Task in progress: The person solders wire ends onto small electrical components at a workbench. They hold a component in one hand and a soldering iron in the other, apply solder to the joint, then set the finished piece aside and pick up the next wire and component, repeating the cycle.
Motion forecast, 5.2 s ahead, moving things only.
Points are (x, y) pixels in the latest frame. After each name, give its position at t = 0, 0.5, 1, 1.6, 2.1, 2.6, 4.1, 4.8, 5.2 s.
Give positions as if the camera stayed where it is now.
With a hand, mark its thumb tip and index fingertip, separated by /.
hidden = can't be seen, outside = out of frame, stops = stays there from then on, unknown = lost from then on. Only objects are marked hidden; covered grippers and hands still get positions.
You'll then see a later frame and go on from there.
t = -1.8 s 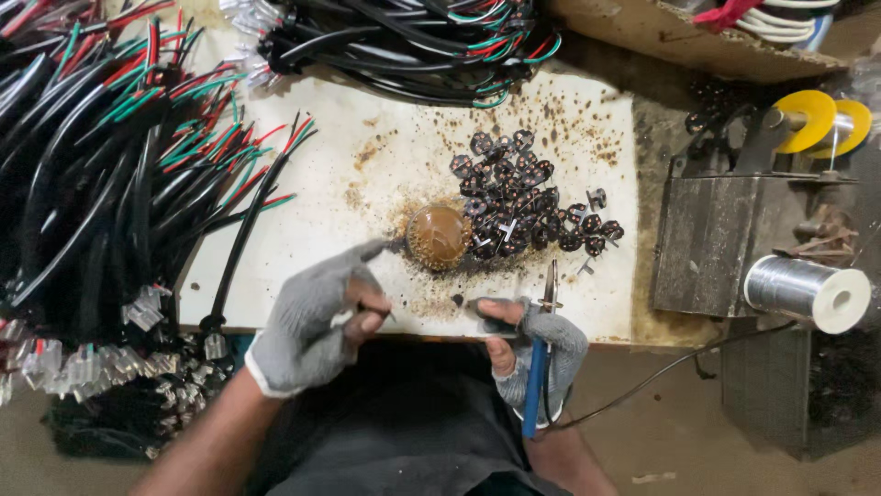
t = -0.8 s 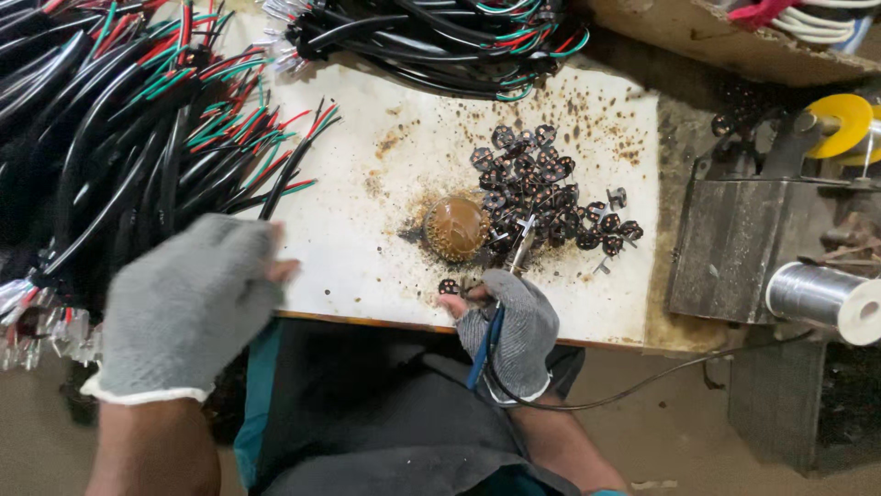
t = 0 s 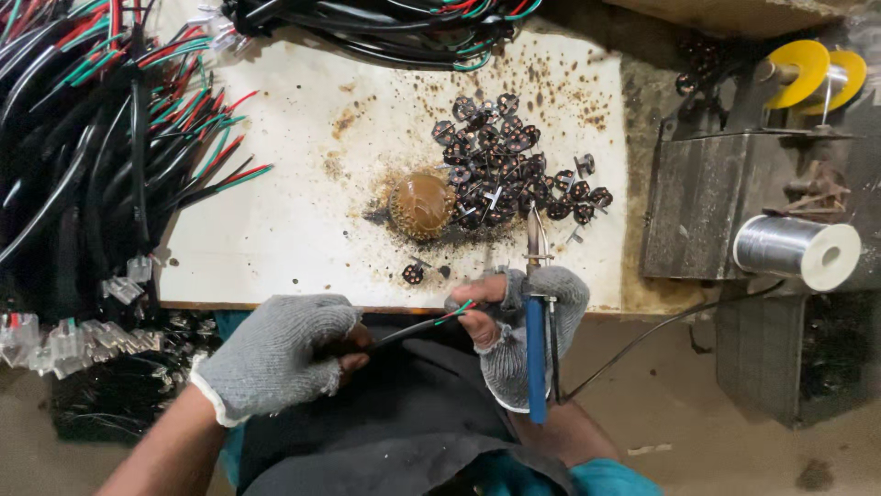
blue-handled soldering iron: (534, 317) (522, 346) (518, 359) (497, 372) (503, 343) (504, 342) (473, 334) (460, 352) (454, 364)
black cable with red and green wires: (379, 344) (402, 347) (404, 342) (397, 343) (394, 329) (396, 331) (385, 292) (395, 293) (398, 295)
left hand: (355, 365)/(359, 343) (425, 359)/(416, 338) (404, 354)/(402, 345) (418, 351)/(411, 353) (412, 343)/(404, 335) (407, 347)/(397, 334) (385, 304)/(379, 288) (394, 305)/(382, 284) (396, 305)/(384, 282)
right hand: (458, 310)/(475, 291) (443, 335)/(454, 327) (439, 349)/(450, 338) (434, 343)/(455, 343) (430, 335)/(459, 317) (431, 339)/(458, 326) (438, 344)/(450, 298) (436, 335)/(435, 314) (435, 354)/(429, 330)

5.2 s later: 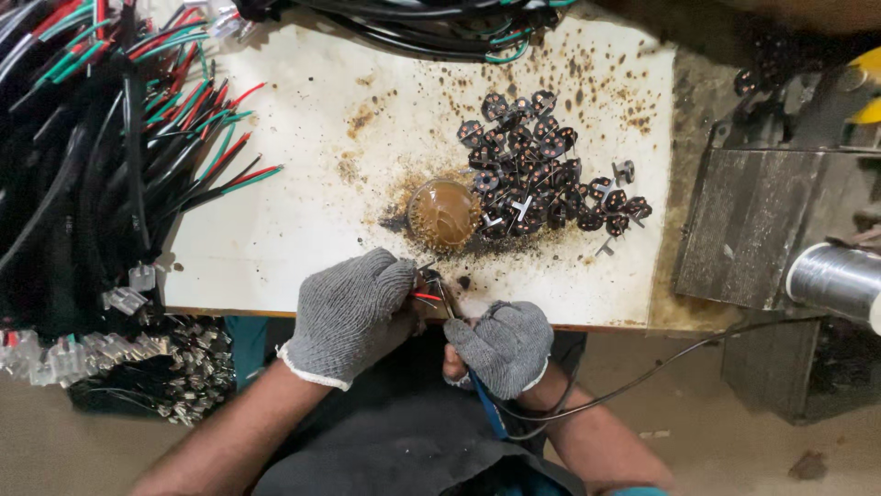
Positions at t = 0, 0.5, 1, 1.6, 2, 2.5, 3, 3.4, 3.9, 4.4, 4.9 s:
blue-handled soldering iron: (472, 366) (484, 364) (476, 366) (486, 357) (489, 362) (527, 349) (497, 323) (475, 321) (493, 327) (500, 318) (517, 344)
black cable with red and green wires: (417, 296) (416, 293) (417, 292) (415, 290) (417, 289) (415, 290) (416, 292) (417, 289) (417, 289) (415, 290) (412, 323)
left hand: (417, 310)/(406, 289) (413, 304)/(405, 288) (418, 305)/(403, 285) (416, 300)/(405, 284) (417, 298)/(406, 282) (417, 298)/(408, 282) (425, 300)/(413, 280) (424, 302)/(406, 287) (415, 298)/(408, 283) (417, 295)/(404, 284) (423, 327)/(416, 326)
right hand: (453, 355)/(448, 332) (464, 347)/(459, 323) (456, 349)/(451, 326) (467, 340)/(464, 319) (463, 340)/(465, 321) (492, 343)/(497, 305) (453, 299)/(464, 285) (447, 296)/(454, 298) (463, 294)/(461, 276) (422, 310)/(457, 299) (436, 327)/(458, 324)

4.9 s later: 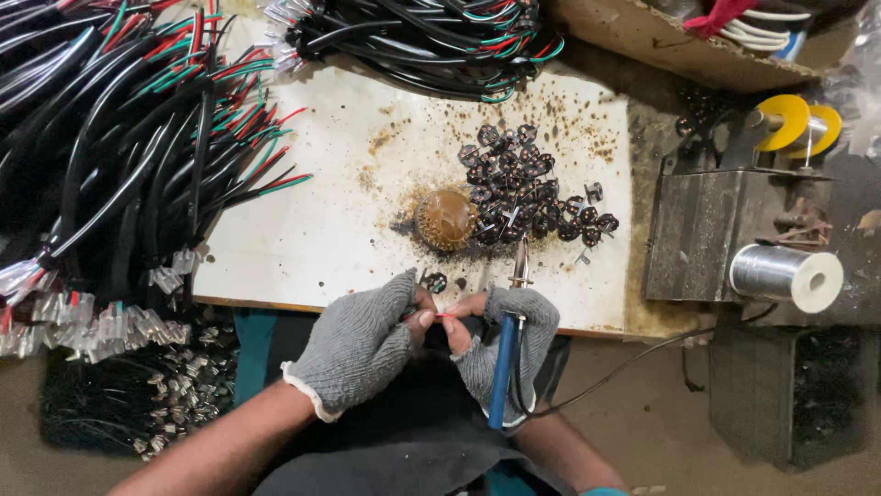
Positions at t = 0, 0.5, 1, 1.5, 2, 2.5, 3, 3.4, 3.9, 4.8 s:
blue-handled soldering iron: (509, 331) (517, 339) (534, 319) (518, 303) (514, 304) (510, 308) (507, 336) (482, 329) (477, 317) (497, 335)
black cable with red and green wires: (417, 314) (419, 332) (380, 260) (384, 211) (386, 211) (382, 206) (403, 316) (412, 351) (419, 297) (420, 297)
small round black component: (435, 282) (438, 288) (384, 207) (393, 175) (389, 173) (390, 168) (441, 296) (437, 292) stops
left hand: (427, 317)/(420, 320) (435, 346)/(428, 341) (400, 263)/(385, 263) (412, 217)/(393, 214) (411, 223)/(394, 211) (412, 213)/(397, 211) (419, 342)/(412, 340) (424, 376)/(419, 361) (423, 309)/(412, 297) (429, 296)/(414, 294)
right hand: (439, 315)/(458, 316) (455, 335)/(499, 302) (482, 292)/(499, 293) (475, 276)/(484, 272) (472, 275)/(480, 271) (471, 277)/(476, 273) (438, 327)/(461, 297) (450, 310)/(451, 299) (429, 303)/(443, 283) (450, 346)/(472, 294)

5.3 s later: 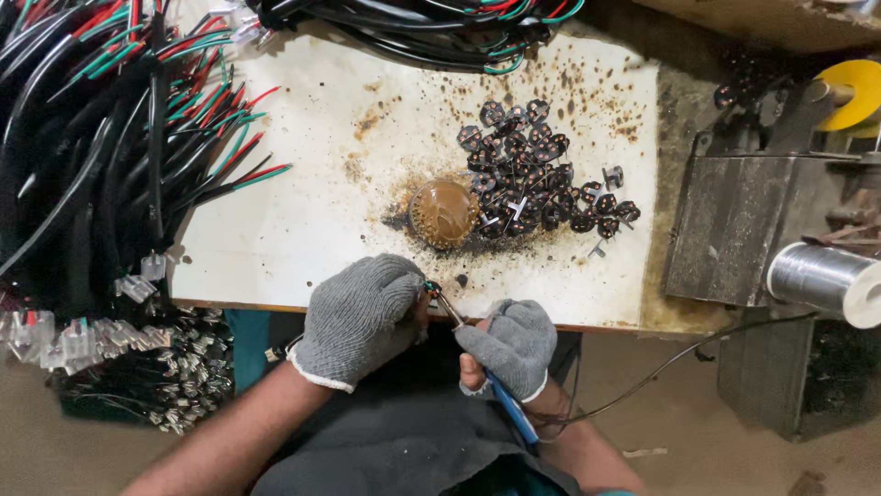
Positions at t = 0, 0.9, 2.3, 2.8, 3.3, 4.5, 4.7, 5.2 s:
blue-handled soldering iron: (485, 368) (490, 371) (517, 331) (483, 329) (513, 319) (473, 342) (501, 326) (475, 331)
right hand: (457, 351)/(462, 336) (467, 351)/(465, 337) (488, 309)/(503, 283) (448, 302)/(440, 287) (458, 300)/(461, 290) (439, 307)/(437, 297) (454, 301)/(449, 292) (445, 307)/(435, 291)

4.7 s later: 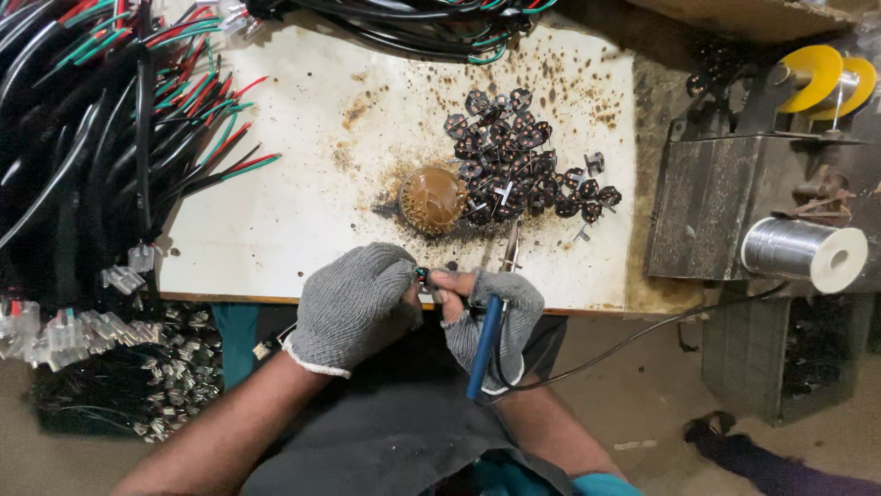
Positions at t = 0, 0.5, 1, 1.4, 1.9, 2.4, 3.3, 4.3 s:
blue-handled soldering iron: (493, 310) (467, 316) (456, 328) (559, 327) (620, 250) (502, 313) (535, 306) (480, 285)
black cable with red and green wires: (416, 284) (414, 285) (354, 298) (375, 277) (436, 404) hidden hidden hidden
small round black component: (423, 276) (421, 273) (413, 271) (455, 245) hidden hidden hidden hidden
small round black component: (591, 211) (591, 211) (591, 211) (591, 211) (595, 212) (432, 288) hidden (432, 264)
left hand: (409, 287)/(405, 280) (410, 289)/(406, 282) (341, 316)/(344, 290) (353, 296)/(362, 264) (456, 403)/(467, 368) (428, 311)/(413, 293) (412, 320)/(429, 287) (105, 197)/(45, 174)
right hand: (446, 288)/(440, 278) (436, 294)/(426, 278) (422, 308)/(427, 299) (508, 300)/(531, 293) (588, 221)/(631, 210) (445, 293)/(453, 290) (483, 300)/(514, 276) (427, 275)/(452, 273)

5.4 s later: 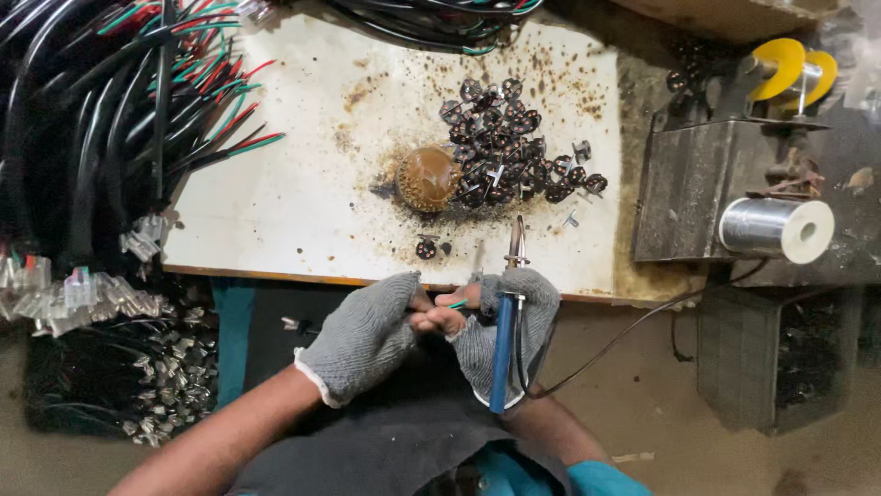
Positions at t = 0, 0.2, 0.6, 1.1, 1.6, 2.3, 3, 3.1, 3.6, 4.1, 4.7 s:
blue-handled soldering iron: (507, 314) (507, 324) (516, 321) (513, 330) (508, 298) (499, 296) (474, 271) (473, 268) (521, 275) (488, 319) (481, 320)
black cable with red and green wires: (417, 311) (414, 308) (407, 303) (401, 307) (393, 287) (400, 292) (384, 212) (383, 215) (390, 258) (405, 256) (409, 252)
left hand: (427, 321)/(423, 309) (419, 320)/(418, 308) (415, 315)/(415, 305) (419, 323)/(412, 293) (415, 295)/(410, 288) (414, 306)/(411, 294) (409, 220)/(394, 210) (409, 220)/(394, 208) (398, 273)/(398, 260) (399, 278)/(401, 258) (409, 276)/(397, 255)
right hand: (429, 305)/(442, 302) (438, 310)/(451, 304) (440, 307)/(467, 304) (448, 317)/(505, 305) (429, 305)/(489, 269) (436, 289)/(488, 254) (415, 258)/(448, 248) (418, 252)/(445, 240) (484, 274)/(486, 253) (459, 305)/(467, 290) (453, 306)/(457, 288)

